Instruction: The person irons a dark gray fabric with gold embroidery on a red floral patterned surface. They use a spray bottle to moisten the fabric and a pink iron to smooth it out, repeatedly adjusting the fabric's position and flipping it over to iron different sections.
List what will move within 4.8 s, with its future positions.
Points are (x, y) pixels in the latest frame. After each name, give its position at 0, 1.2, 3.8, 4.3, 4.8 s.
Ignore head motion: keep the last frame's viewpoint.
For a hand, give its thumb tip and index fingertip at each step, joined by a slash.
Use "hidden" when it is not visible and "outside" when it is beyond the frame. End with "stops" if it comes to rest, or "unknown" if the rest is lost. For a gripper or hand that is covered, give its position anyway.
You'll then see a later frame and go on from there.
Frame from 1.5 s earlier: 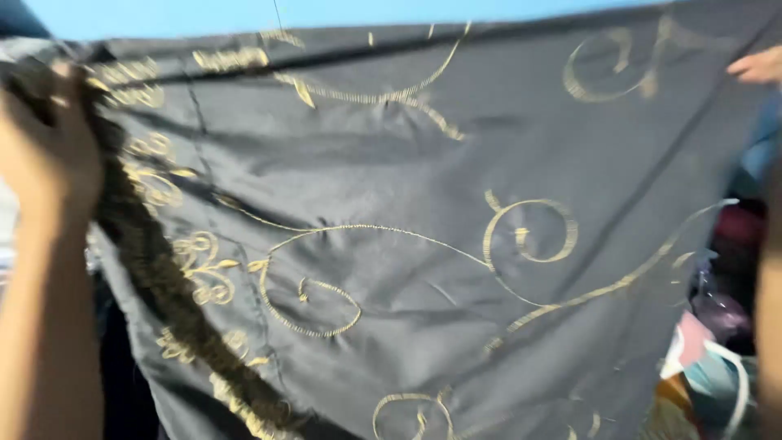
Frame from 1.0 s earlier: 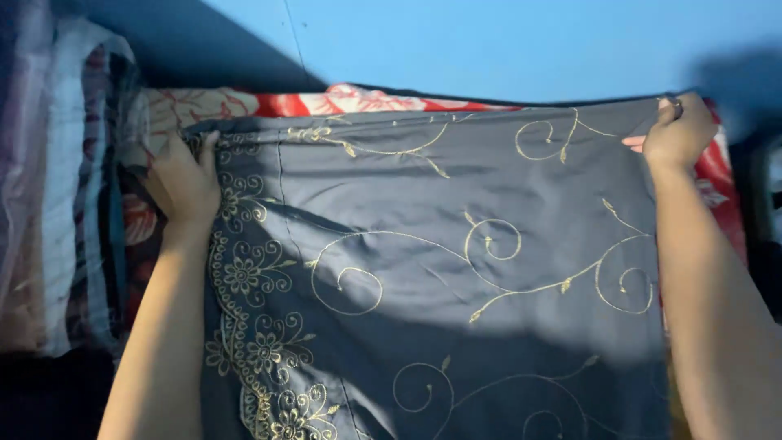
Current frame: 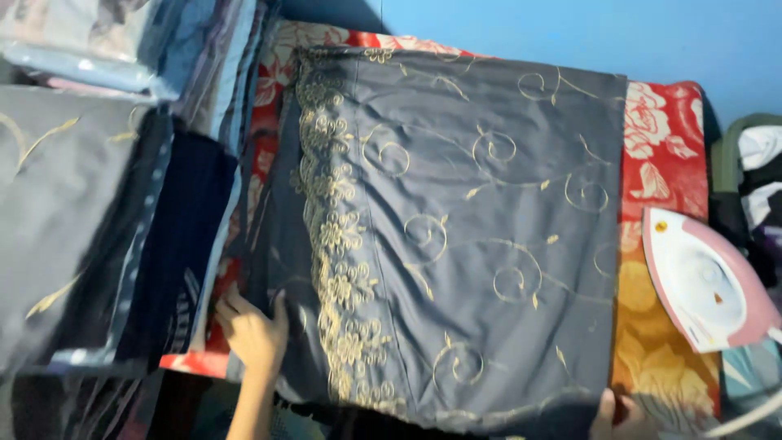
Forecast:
clear spray bottle with purple nozzle: hidden (774, 316) hidden (516, 312) (541, 383)
left hand: (280, 297)/(233, 289) (449, 324)/(437, 282) (344, 266)/(309, 244) (331, 268)/(300, 248) (338, 272)/(309, 249)
right hand: (607, 398)/(610, 409) (512, 319)/(528, 307) unknown

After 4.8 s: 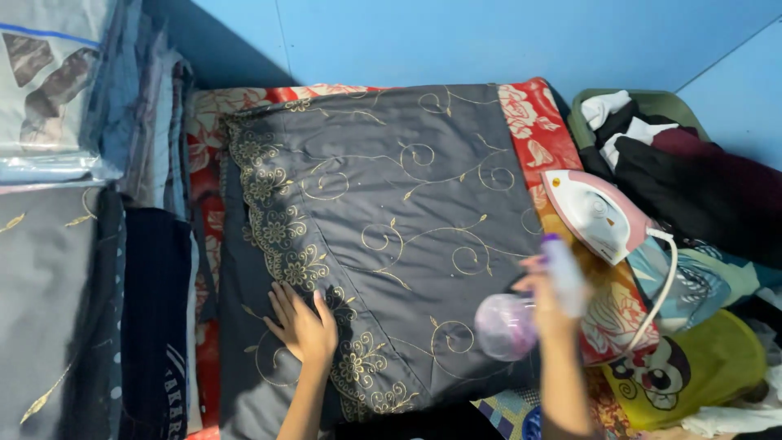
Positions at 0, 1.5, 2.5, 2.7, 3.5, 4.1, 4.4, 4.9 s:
dark gray fabric with gold embroidery: (385, 257) (385, 257) (385, 257) (393, 238) (388, 234) (386, 232) (378, 225) (375, 225)
pink and white iron: (595, 216) (595, 216) (602, 205) (609, 222) (404, 313) (396, 284) (336, 292) (324, 298)
clear spray bottle with purple nozzle: (523, 310) (650, 288) (636, 170) stops
left hand: (320, 297)/(285, 287) (309, 289)/(277, 279) (311, 295)/(285, 301) (311, 300)/(290, 309) (299, 311)/(278, 302) (293, 318)/(271, 313) (281, 328)/(266, 319) (276, 328)/(267, 316)
right hand: (536, 279)/(543, 253) (636, 301)/(646, 272) (600, 188)/(621, 187) (623, 205)/(633, 188) (387, 294)/(386, 271) (368, 264)/(369, 243) (304, 271)/(307, 256) (290, 289)/(287, 268)

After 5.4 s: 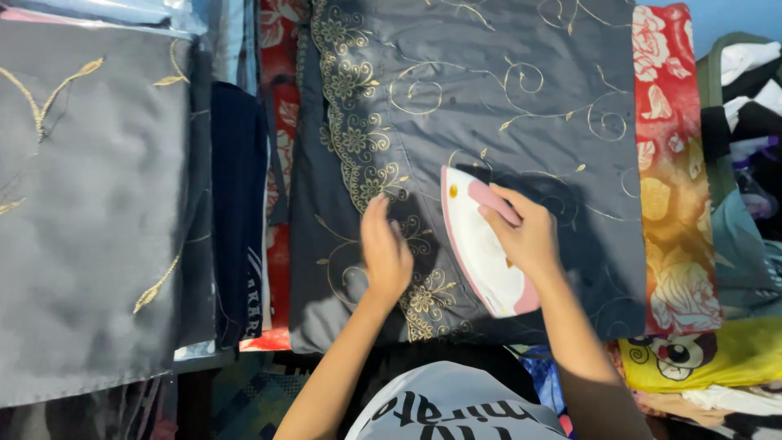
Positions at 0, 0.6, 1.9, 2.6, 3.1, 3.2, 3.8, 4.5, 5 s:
pink and white iron: (491, 242) (499, 252) (580, 284) (583, 240) (524, 232) (525, 234) (485, 163) (486, 223) (443, 177)
left hand: (395, 222)/(388, 197) (427, 221)/(405, 189) (428, 218)/(410, 185) (425, 218)/(408, 186) (426, 217)/(405, 185) (423, 212)/(401, 180) (416, 206)/(390, 175) (411, 204)/(385, 175) (409, 205)/(386, 176)
right hand: (479, 217)/(485, 194) (489, 228)/(492, 216) (554, 289)/(568, 296) (570, 212)/(577, 208) (512, 215)/(524, 197) (519, 222)/(529, 220) (477, 138)/(493, 151) (483, 210)/(499, 212) (431, 152)/(451, 153)

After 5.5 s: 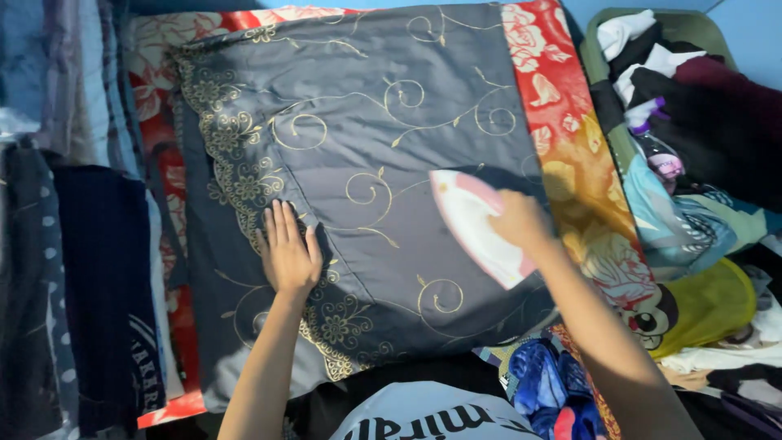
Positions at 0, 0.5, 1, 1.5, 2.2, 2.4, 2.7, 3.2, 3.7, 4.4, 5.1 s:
pink and white iron: (486, 227) (496, 243) (518, 198) (514, 140) (514, 80) (515, 68) (517, 77) (536, 162) (493, 191) (378, 165) (447, 156)
left hand: (311, 231)/(286, 205) (313, 228)/(285, 203) (313, 217)/(277, 194) (315, 210)/(279, 188) (319, 209)/(284, 183) (322, 210)/(287, 184) (323, 205)/(287, 179) (320, 204)/(286, 183) (314, 208)/(280, 189) (315, 207)/(278, 191) (322, 207)/(280, 190)
right hand: (489, 218)/(497, 206) (510, 232)/(514, 219) (525, 183)/(540, 169) (520, 125)/(535, 118) (525, 65)/(540, 53) (526, 52)/(542, 33) (526, 60)/(544, 44) (543, 151)/(555, 138) (491, 178)/(498, 159) (377, 149)/(381, 141) (456, 133)/(460, 128)

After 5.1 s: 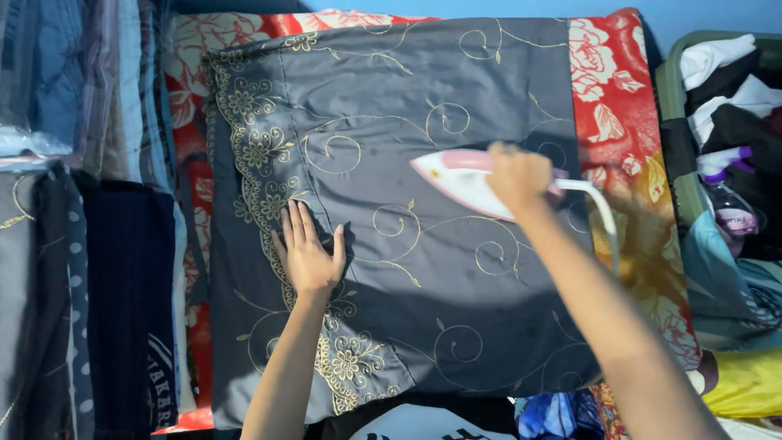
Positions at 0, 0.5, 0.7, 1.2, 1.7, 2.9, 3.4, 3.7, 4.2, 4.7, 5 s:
pink and white iron: (483, 183) (490, 195) (461, 200) (428, 178) (409, 164) (410, 164) (506, 221) (506, 226) (563, 240) (618, 256) (633, 257)
left hand: (342, 227)/(301, 204) (342, 228)/(301, 205) (343, 228)/(300, 205) (342, 228)/(298, 206) (342, 226)/(298, 205) (342, 228)/(299, 206) (344, 229)/(302, 204) (335, 226)/(305, 202) (280, 287)/(226, 276) (222, 318)/(190, 331) (256, 315)/(244, 332)
right hand: (496, 161)/(501, 155) (496, 184)/(504, 179) (465, 187)/(472, 177) (428, 159)/(433, 158) (402, 139)/(406, 138) (415, 141)/(419, 141) (520, 209)/(526, 206) (523, 207)/(526, 212) (598, 232)/(600, 236) (598, 268)/(633, 254) (566, 323)/(576, 338)

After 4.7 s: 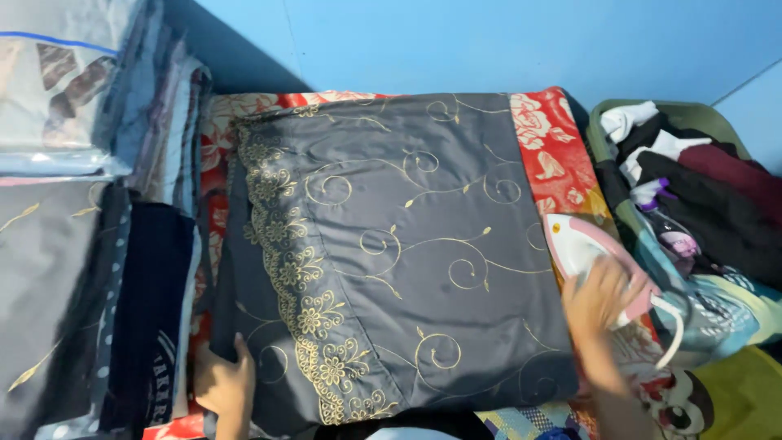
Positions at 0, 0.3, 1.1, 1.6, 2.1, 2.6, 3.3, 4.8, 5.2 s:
dark gray fabric with gold embroidery: (391, 257) (405, 251) (401, 306) (399, 273) stops
pink and white iron: (596, 266) (609, 265) (609, 265) (602, 262) (565, 252) (507, 214) (476, 164) (352, 173) (356, 165)
left hand: (237, 338)/(209, 351) (267, 333)/(256, 354) outside (328, 352)/(291, 337) (320, 280)/(291, 260) (318, 274)/(290, 256) (323, 274)/(292, 258) (318, 268)/(280, 254) (317, 269)/(280, 256)
right hand: (576, 274)/(601, 255) (563, 338)/(577, 355) (583, 438)/(598, 438) (619, 274)/(639, 258) (563, 225)/(580, 226) (486, 192)/(502, 172) (453, 138)/(473, 138) (319, 158)/(339, 155) (323, 136)/(346, 143)

